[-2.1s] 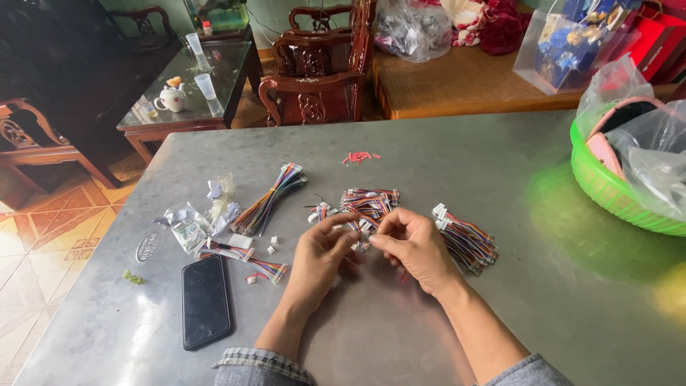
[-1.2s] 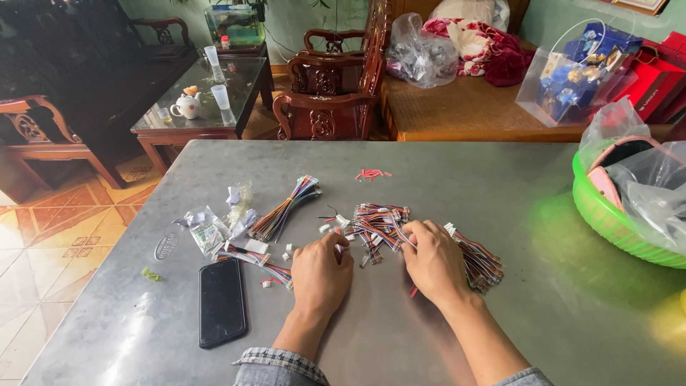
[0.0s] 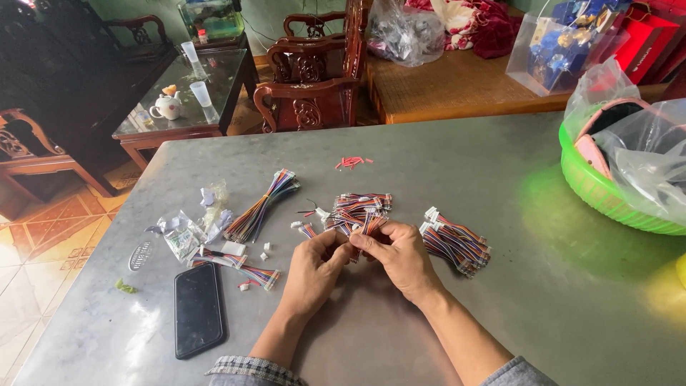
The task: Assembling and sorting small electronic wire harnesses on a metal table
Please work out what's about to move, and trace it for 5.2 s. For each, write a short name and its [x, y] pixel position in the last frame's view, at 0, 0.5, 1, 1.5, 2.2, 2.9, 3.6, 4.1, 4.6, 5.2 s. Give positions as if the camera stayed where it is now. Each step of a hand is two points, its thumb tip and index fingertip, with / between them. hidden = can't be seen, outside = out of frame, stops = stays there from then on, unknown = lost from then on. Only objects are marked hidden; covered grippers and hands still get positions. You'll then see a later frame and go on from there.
left hand: [349, 246]/[353, 258] [347, 245]/[354, 250] [349, 258]/[341, 254] [348, 238]/[348, 229] [343, 235]/[346, 223] [343, 236]/[347, 227] [342, 241]/[350, 229] stops
right hand: [351, 235]/[356, 251] [365, 218]/[366, 224] [368, 229]/[369, 229] [360, 238]/[363, 233] [349, 241]/[352, 239] [350, 243]/[355, 242] [351, 246]/[356, 246] [352, 240]/[357, 239] [358, 244]/[362, 241] [354, 249]/[357, 244]

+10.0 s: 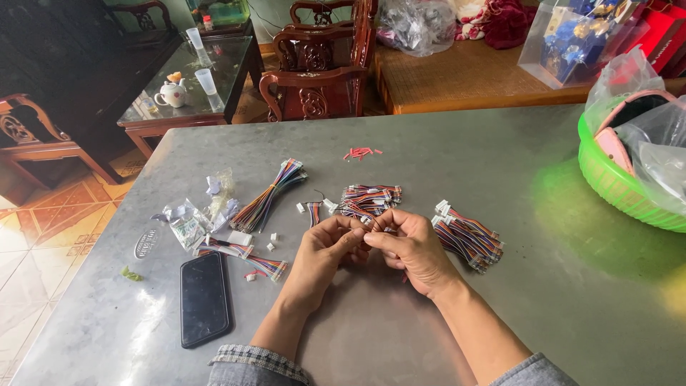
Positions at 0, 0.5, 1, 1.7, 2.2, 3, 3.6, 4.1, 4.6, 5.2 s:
left hand: [362, 231]/[366, 229] [364, 243]/[368, 225] [366, 244]/[369, 227] [366, 240]/[370, 227] [363, 240]/[368, 223] [363, 240]/[370, 224] [360, 229]/[367, 228] [361, 233]/[369, 227] [360, 238]/[365, 225] [359, 239]/[365, 227]

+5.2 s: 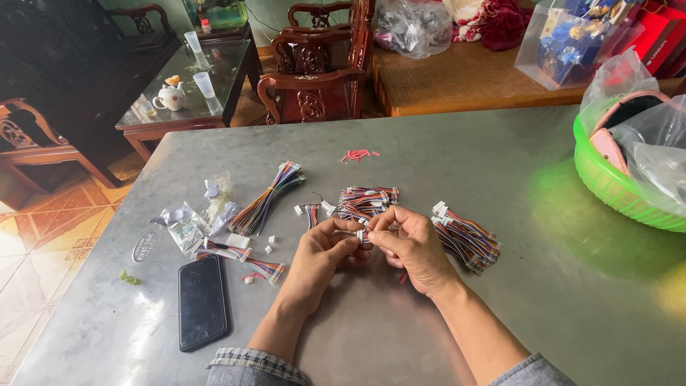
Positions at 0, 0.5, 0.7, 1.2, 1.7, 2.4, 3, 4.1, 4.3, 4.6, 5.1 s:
multicolored wire harness: [371, 231] [369, 235] [368, 235] [431, 220] hidden hidden hidden hidden hidden hidden hidden
multicolored wire harness: hidden hidden hidden hidden [365, 221] [372, 216] [370, 222] [385, 222] [383, 223] [381, 226] [376, 224]
small white connector housing: [360, 235] [361, 236] [362, 236] [417, 214] hidden hidden hidden hidden hidden hidden hidden
left hand: [357, 241]/[363, 228] [358, 240]/[365, 228] [359, 239]/[367, 228] [312, 218]/[319, 210] [340, 245]/[344, 236] [355, 240]/[359, 246] [355, 246]/[358, 251] [350, 228]/[356, 216] [350, 229]/[355, 217] [352, 229]/[356, 222] [352, 233]/[359, 222]
right hand: [367, 236]/[375, 236] [370, 246]/[375, 245] [366, 244]/[374, 242] [424, 220]/[426, 219] [375, 234]/[375, 225] [365, 231]/[369, 236] [370, 221]/[374, 220] [366, 231]/[368, 229] [361, 234]/[365, 232] stops

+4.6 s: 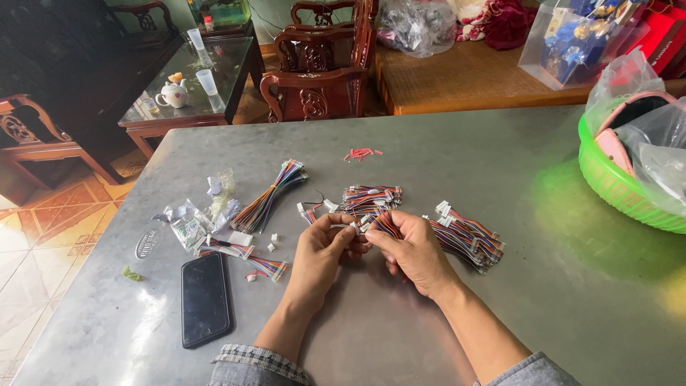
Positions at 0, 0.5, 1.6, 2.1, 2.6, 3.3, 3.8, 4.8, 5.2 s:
left hand: [353, 227]/[357, 220] [353, 231]/[360, 220] [358, 238]/[363, 218] [357, 236]/[363, 222] [361, 231]/[364, 225] [361, 241]/[365, 221] [365, 232]/[366, 226] [363, 241]/[366, 223] [362, 231]/[364, 228]

